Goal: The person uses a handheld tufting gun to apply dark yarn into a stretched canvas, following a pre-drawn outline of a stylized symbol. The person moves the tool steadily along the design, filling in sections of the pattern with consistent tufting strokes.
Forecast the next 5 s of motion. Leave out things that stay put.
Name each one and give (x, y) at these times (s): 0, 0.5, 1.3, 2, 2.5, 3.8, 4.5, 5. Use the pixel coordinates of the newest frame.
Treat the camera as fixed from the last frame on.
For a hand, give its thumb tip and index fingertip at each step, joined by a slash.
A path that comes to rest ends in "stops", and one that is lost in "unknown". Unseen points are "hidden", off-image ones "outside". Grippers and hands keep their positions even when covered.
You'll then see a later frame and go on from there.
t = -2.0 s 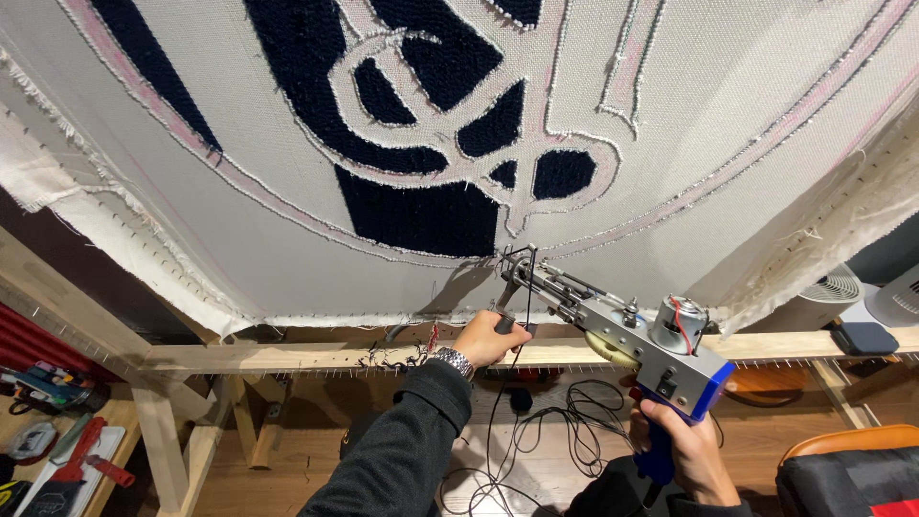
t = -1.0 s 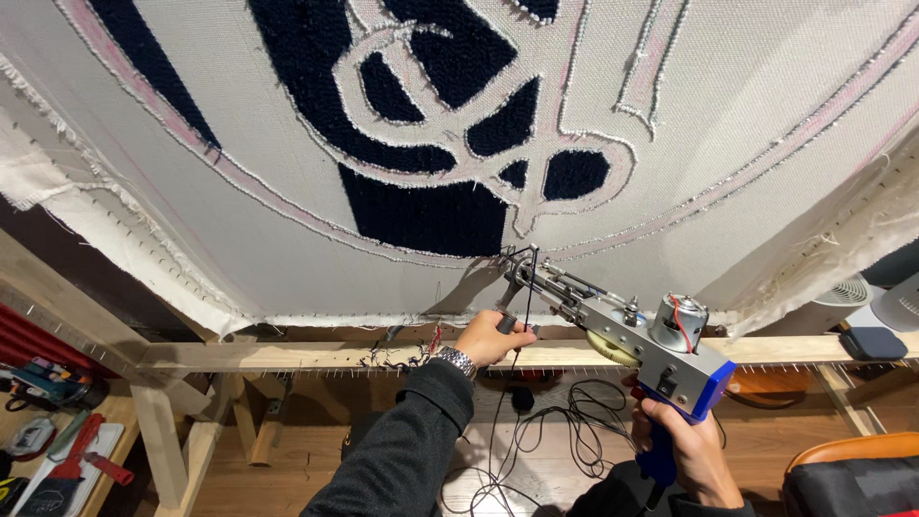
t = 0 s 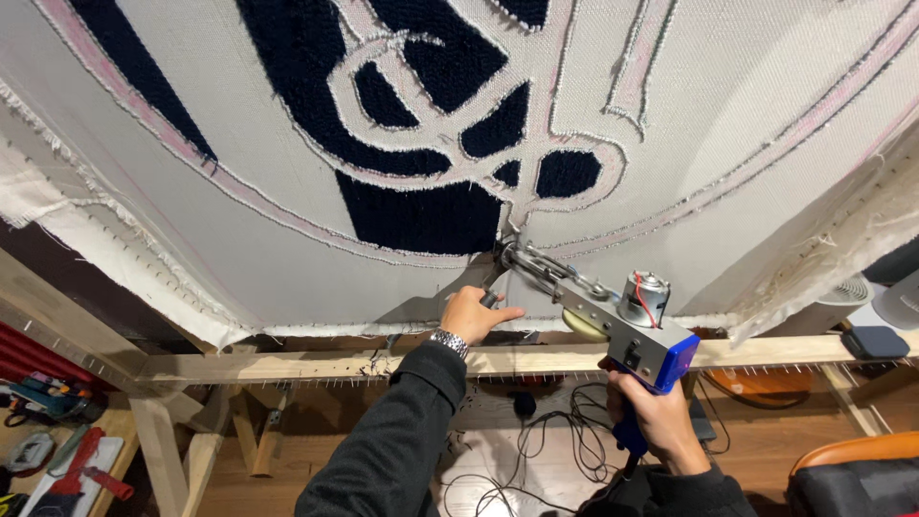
silver and blue tufting gun: (615, 322) (624, 317) (637, 301) (655, 316) (690, 363) (619, 330) (620, 322) (630, 315)
left hand: (523, 310)/(483, 317) (524, 299)/(501, 296) (531, 282)/(481, 283) (532, 280)/(527, 284) (555, 325)/(530, 342) (530, 321)/(513, 313) (530, 307)/(504, 299) (527, 296)/(507, 282)
right hand: (612, 374)/(607, 375) (618, 366)/(611, 371) (630, 350)/(618, 347) (644, 366)/(638, 358) (685, 424)/(683, 420) (618, 380)/(623, 387) (618, 372)/(612, 373) (625, 361)/(611, 356)

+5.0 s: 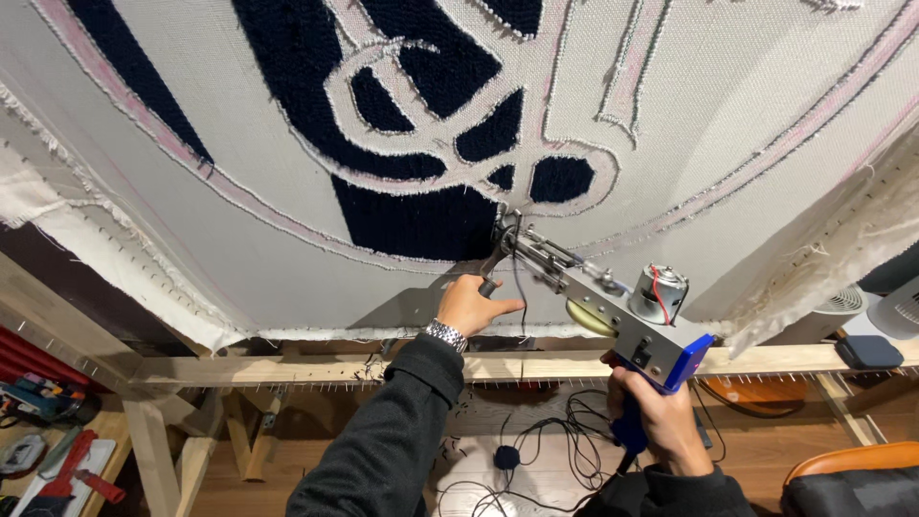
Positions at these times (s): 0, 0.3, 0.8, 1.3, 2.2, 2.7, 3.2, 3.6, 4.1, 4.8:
silver and blue tufting gun: (623, 322) (630, 313) (637, 303) (668, 337) (645, 368) (637, 361) (606, 332) (610, 330) (620, 319) (633, 306)
left hand: (522, 302)/(502, 288) (524, 295)/(501, 287) (523, 280)/(503, 268) (535, 299)/(536, 309) (529, 349)/(516, 363) (534, 350)/(516, 357) (523, 318)/(500, 311) (526, 315)/(477, 314) (527, 304)/(495, 294) (530, 288)/(482, 287)
right hand: (618, 368)/(604, 363) (623, 363)/(613, 358) (626, 352)/(614, 345) (657, 393)/(647, 384) (642, 423)/(636, 420) (635, 413)/(624, 406) (600, 379)/(594, 383) (605, 379)/(597, 382) (612, 371)/(601, 365) (625, 358)/(619, 361)

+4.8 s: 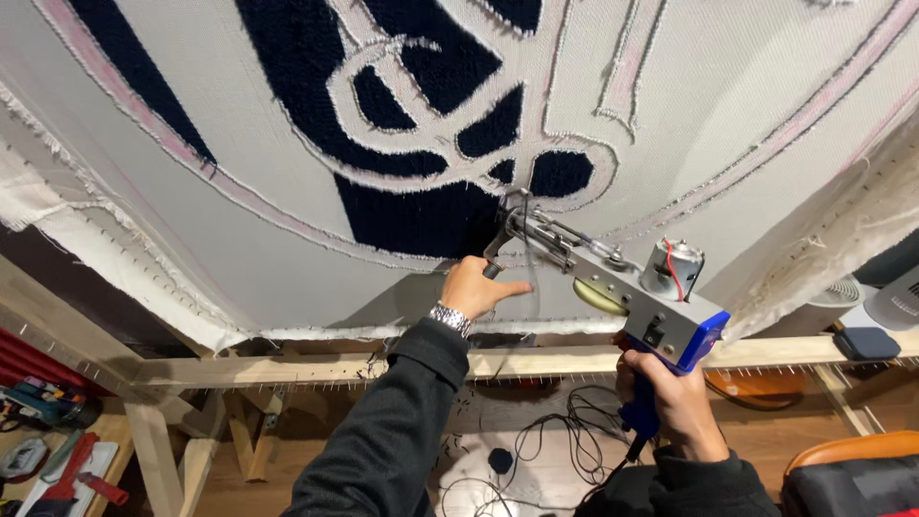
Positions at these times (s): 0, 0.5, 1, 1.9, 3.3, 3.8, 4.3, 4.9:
silver and blue tufting gun: (635, 300) (645, 300) (691, 355) (639, 368) (620, 325) (628, 316) (636, 305) (651, 313)
left hand: (532, 284)/(484, 284) (518, 280)/(498, 290) (547, 310)/(542, 324) (527, 342)/(524, 347) (526, 309)/(504, 297) (530, 299)/(489, 302) (530, 286)/(487, 289) (533, 281)/(513, 283)
right hand: (628, 352)/(622, 355) (636, 355)/(625, 347) (688, 414)/(679, 420) (641, 421)/(626, 401) (613, 373)/(603, 375) (622, 366)/(609, 360) (628, 355)/(615, 349) (641, 366)/(640, 369)

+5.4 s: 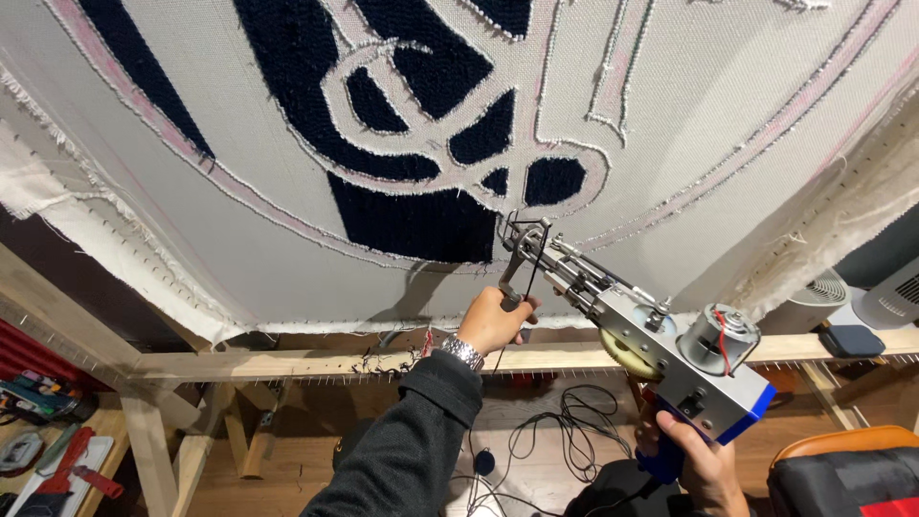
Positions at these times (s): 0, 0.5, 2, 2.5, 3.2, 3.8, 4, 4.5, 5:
silver and blue tufting gun: (666, 359) (656, 375) (635, 361) (630, 355) (619, 336) (601, 318) (604, 316) (611, 305) (621, 297)
left hand: (531, 302)/(538, 309) (534, 350)/(517, 351) (512, 341)/(508, 354) (511, 335)/(503, 346) (505, 322)/(498, 330) (495, 301)/(485, 312) (494, 296)/(487, 308) (495, 282)/(484, 295) (497, 271)/(486, 286)
right hand: (662, 416)/(654, 405) (654, 430)/(654, 430) (641, 416)/(628, 402) (634, 410)/(619, 394) (616, 388)/(605, 380) (589, 369)/(604, 388) (592, 367)/(613, 388) (600, 356)/(591, 352) (611, 348)/(601, 344)

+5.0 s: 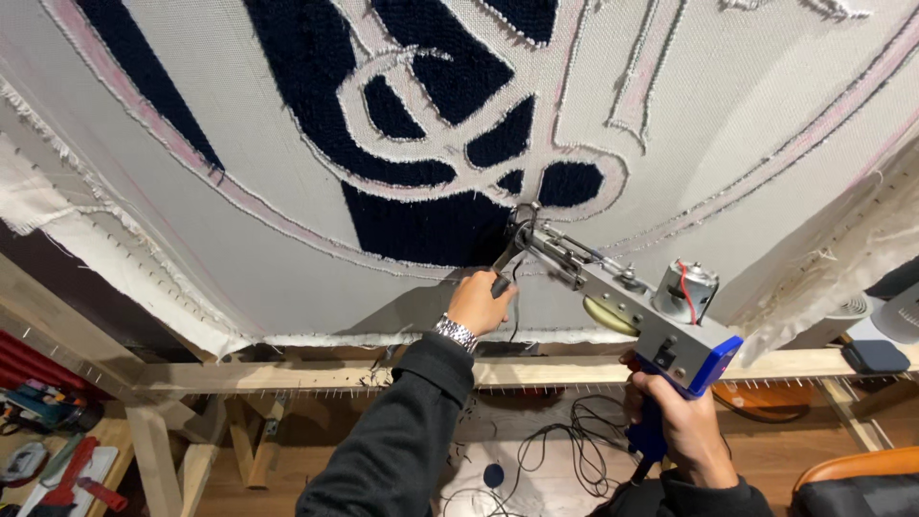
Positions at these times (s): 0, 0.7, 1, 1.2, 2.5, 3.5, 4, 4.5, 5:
silver and blue tufting gun: (646, 319) (663, 323) (693, 352) (712, 368) (651, 371) (625, 339) (634, 329) (640, 322) (649, 310)
left hand: (514, 288)/(502, 303) (515, 291)/(521, 301) (541, 305)/(540, 328) (553, 319)/(539, 339) (532, 349)/(524, 360) (514, 313)/(505, 334) (514, 303)/(505, 321) (517, 292)/(504, 311) (519, 277)/(500, 295)
right hand: (637, 374)/(626, 368) (654, 384)/(640, 370) (683, 413)/(657, 385) (703, 435)/(700, 428) (652, 431)/(632, 404) (624, 391)/(632, 411) (630, 385)/(629, 397) (636, 377)/(625, 371) (642, 365)/(627, 353)

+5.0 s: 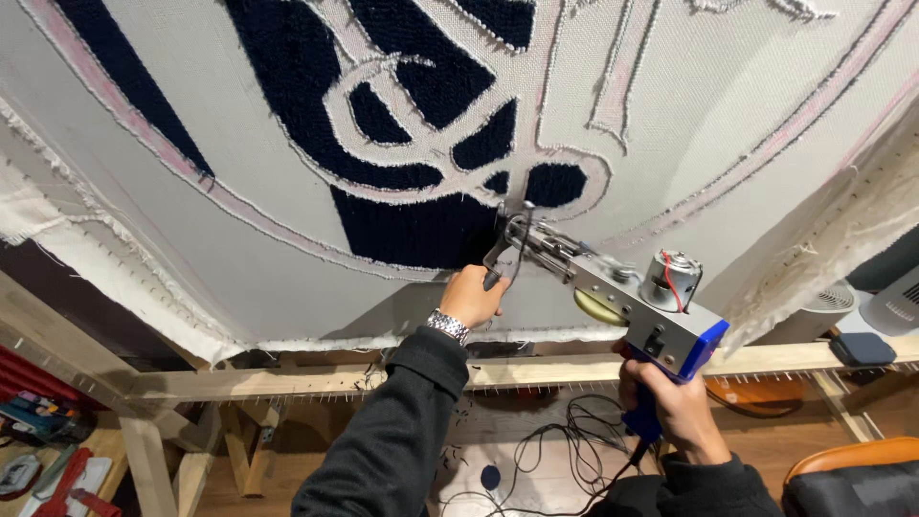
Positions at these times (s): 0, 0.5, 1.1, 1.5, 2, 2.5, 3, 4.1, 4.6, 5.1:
silver and blue tufting gun: (635, 309) (654, 330) (696, 385) (650, 381) (640, 370) (617, 345) (619, 337) (633, 318) (638, 308) (648, 327)
left hand: (508, 278)/(490, 297) (522, 300)/(519, 304) (547, 337)/(532, 349) (527, 354)/(518, 358) (525, 353)/(516, 359) (517, 327)/(510, 340) (515, 313)/(490, 327) (516, 285)/(509, 296) (517, 275)/(511, 287) (518, 289)/(515, 301)
right hand: (629, 363)/(614, 352) (641, 384)/(641, 385) (686, 443)/(672, 428) (650, 438)/(632, 412) (639, 432)/(624, 414) (610, 396)/(609, 398) (612, 390)/(628, 411) (625, 368)/(613, 359) (629, 362)/(614, 351) (639, 385)/(630, 377)

